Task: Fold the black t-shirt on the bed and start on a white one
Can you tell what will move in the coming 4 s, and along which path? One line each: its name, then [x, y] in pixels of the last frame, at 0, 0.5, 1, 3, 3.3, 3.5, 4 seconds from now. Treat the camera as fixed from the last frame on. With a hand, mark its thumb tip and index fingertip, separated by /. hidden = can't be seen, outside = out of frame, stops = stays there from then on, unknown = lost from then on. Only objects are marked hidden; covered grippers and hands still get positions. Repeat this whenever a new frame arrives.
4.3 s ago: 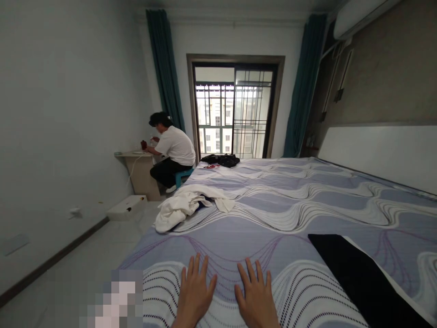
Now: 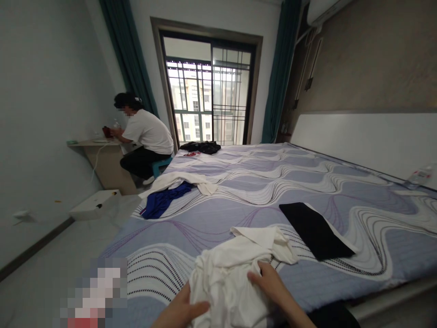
white t-shirt with small chest print: [236, 278] [231, 274] [260, 280] hidden [229, 268] [228, 263] [223, 240]
left hand: [205, 307]/[207, 277] [198, 270]/[203, 260] unknown
right hand: [252, 274]/[254, 273] [240, 211]/[228, 215] [270, 237]/[234, 216] unknown

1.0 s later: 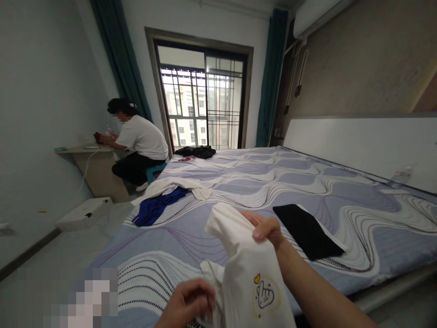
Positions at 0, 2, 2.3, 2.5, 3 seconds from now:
white t-shirt with small chest print: [247, 278] hidden [223, 271] [223, 267] [218, 244]

